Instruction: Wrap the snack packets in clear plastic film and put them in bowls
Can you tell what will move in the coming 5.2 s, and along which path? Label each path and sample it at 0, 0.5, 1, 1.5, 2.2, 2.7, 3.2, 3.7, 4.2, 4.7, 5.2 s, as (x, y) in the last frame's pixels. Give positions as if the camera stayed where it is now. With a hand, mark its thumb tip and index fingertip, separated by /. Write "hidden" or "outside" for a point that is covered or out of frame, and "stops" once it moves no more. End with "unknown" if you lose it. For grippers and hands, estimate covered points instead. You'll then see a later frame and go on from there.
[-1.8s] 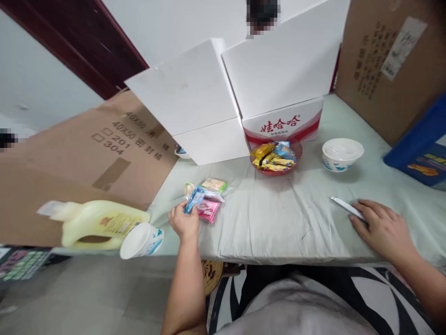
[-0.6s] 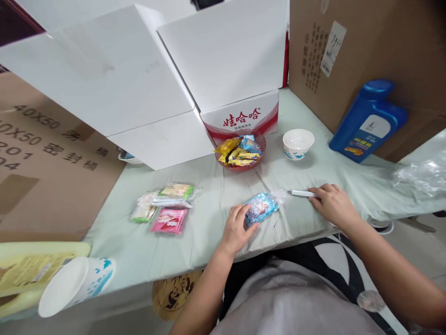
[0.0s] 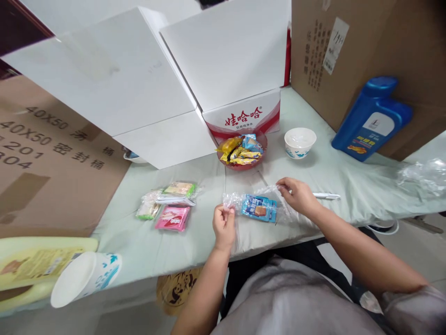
blue snack packet: (260, 208) (260, 208) (254, 208) (250, 215) (260, 201) (285, 155) (251, 140) (255, 140) stops
clear plastic film: (258, 204) (253, 204) (250, 207) (247, 214) (257, 217) (260, 209) (260, 209) (261, 207) (245, 205) (249, 215) (259, 216)
left hand: (231, 209)/(229, 213) (240, 222)/(244, 219) (248, 223)/(252, 222) (248, 236)/(252, 236) (238, 240)/(246, 239) (243, 238)/(246, 237) (242, 237)/(245, 235) (244, 237)/(247, 235) (243, 237)/(245, 237) (236, 211)/(239, 200) (236, 211)/(237, 199)
right hand: (280, 186)/(276, 186) (270, 194)/(265, 195) (262, 218)/(257, 196) (257, 222)/(253, 203) (267, 203)/(265, 195) (286, 159)/(287, 151) (255, 138)/(256, 127) (244, 220)/(240, 221) (238, 204)/(239, 185) (241, 209)/(241, 187) (302, 240)/(289, 237)

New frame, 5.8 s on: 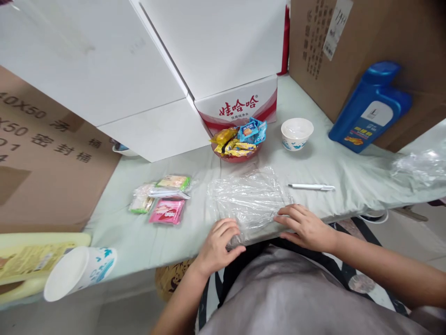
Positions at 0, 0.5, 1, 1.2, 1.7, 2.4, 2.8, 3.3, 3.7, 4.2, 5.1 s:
clear plastic film: (247, 200) (252, 208) (252, 216) (251, 216) (259, 211) (252, 210) (252, 206) stops
left hand: (242, 243)/(241, 235) (226, 242)/(228, 243) (230, 214)/(232, 210) (234, 216)/(238, 215) (235, 216)/(238, 215) (227, 216)/(227, 217) (221, 213)/(220, 215) (217, 204)/(213, 201) (215, 204)/(209, 203) (219, 206)/(212, 204) (219, 206)/(214, 203)
right hand: (283, 234)/(274, 219) (295, 223)/(289, 224) (282, 217)/(280, 205) (265, 214)/(262, 201) (265, 187)/(261, 179) (274, 218)/(262, 208) (278, 192)/(277, 190) (276, 178)/(275, 181) (276, 187)/(273, 177) (278, 176)/(277, 173) (276, 175)/(273, 175)

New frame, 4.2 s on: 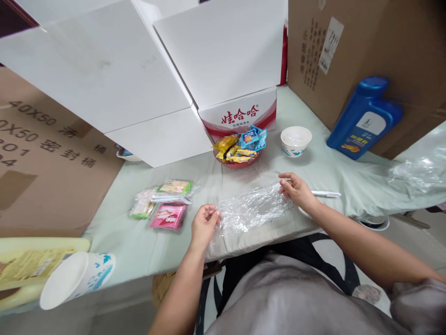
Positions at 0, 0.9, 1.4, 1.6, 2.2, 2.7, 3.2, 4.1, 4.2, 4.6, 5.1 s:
clear plastic film: (252, 207) (252, 209) (247, 210) (254, 210) (248, 213) (256, 226) (257, 215) (257, 217) (264, 220) (265, 218) (256, 209)
left hand: (220, 211)/(214, 209) (220, 211)/(215, 208) (203, 208)/(201, 205) (237, 220)/(236, 207) (233, 232)/(229, 206) (220, 253)/(228, 248) (220, 221)/(220, 217) (243, 232)/(244, 224) (250, 231)/(251, 220) (263, 242)/(270, 234) (256, 239)/(258, 220)
right hand: (278, 181)/(278, 179) (277, 181)/(273, 181) (276, 187)/(276, 188) (275, 187)/(275, 188) (264, 224)/(258, 200) (300, 234)/(288, 233) (292, 204)/(290, 204) (300, 229)/(287, 218) (307, 232)/(294, 231) (296, 251)/(286, 255) (249, 197)/(246, 195)

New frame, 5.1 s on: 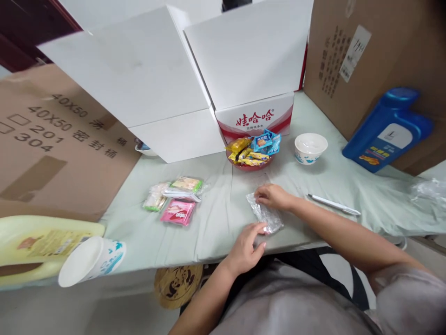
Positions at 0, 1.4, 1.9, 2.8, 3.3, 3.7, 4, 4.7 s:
clear plastic film: (265, 214) (258, 201) (249, 198) (257, 195) (258, 199) (258, 195) (253, 189) (311, 146)
left hand: (263, 244)/(266, 225) (257, 195)/(253, 193) (247, 190)/(244, 188) (256, 196)/(258, 191) (254, 192)/(251, 191) (249, 190)/(247, 190) (243, 187)/(240, 187) (251, 191)/(248, 190)
right hand: (258, 200)/(255, 198) (268, 182)/(266, 180) (255, 211)/(250, 213) (258, 193)/(259, 189) (258, 192)/(255, 192) (255, 199)/(254, 181) (260, 190)/(255, 178) (291, 155)/(296, 148)

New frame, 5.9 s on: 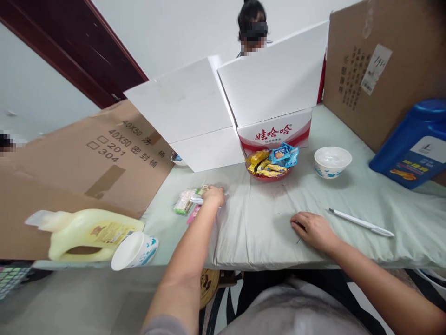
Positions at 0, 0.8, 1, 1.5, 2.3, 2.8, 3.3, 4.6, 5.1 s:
silver utility knife: (361, 222) (361, 222) (361, 222) (361, 220) (321, 210) (368, 220) stops
green cracker packet: (213, 191) (283, 214) (286, 215) (287, 214) (283, 214) (280, 215) (280, 214) (267, 212) hidden
clear plastic film: (215, 190) (283, 214) (288, 213) (290, 213) (285, 212) (277, 214) (281, 209) (280, 233) (279, 227)
left hand: (228, 194)/(224, 190) (272, 215)/(271, 209) (277, 219)/(279, 211) (280, 223)/(286, 216) (272, 217)/(267, 205) (248, 208)/(247, 206) (265, 215)/(264, 207) (262, 222)/(265, 206) unknown
right hand: (294, 223)/(292, 225) (296, 221)/(290, 210) (295, 223)/(286, 215) (332, 219)/(328, 209) (325, 212)/(317, 208) (304, 210)/(300, 205) (290, 215)/(289, 201) (305, 212)/(297, 206) (304, 212)/(297, 206)

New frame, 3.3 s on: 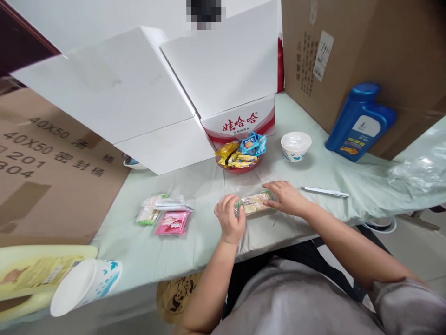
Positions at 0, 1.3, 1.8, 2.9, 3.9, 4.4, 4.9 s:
green cracker packet: (254, 203) (243, 204) hidden (232, 151) stops
clear plastic film: (253, 198) (254, 222) (253, 217) (261, 213) (260, 215) (259, 207) (260, 204)
right hand: (264, 202)/(262, 189) (277, 197)/(271, 192) (277, 197)/(270, 192) (287, 198)/(281, 192) (290, 206)/(291, 212) (292, 199)/(291, 199) (292, 192)/(289, 192)

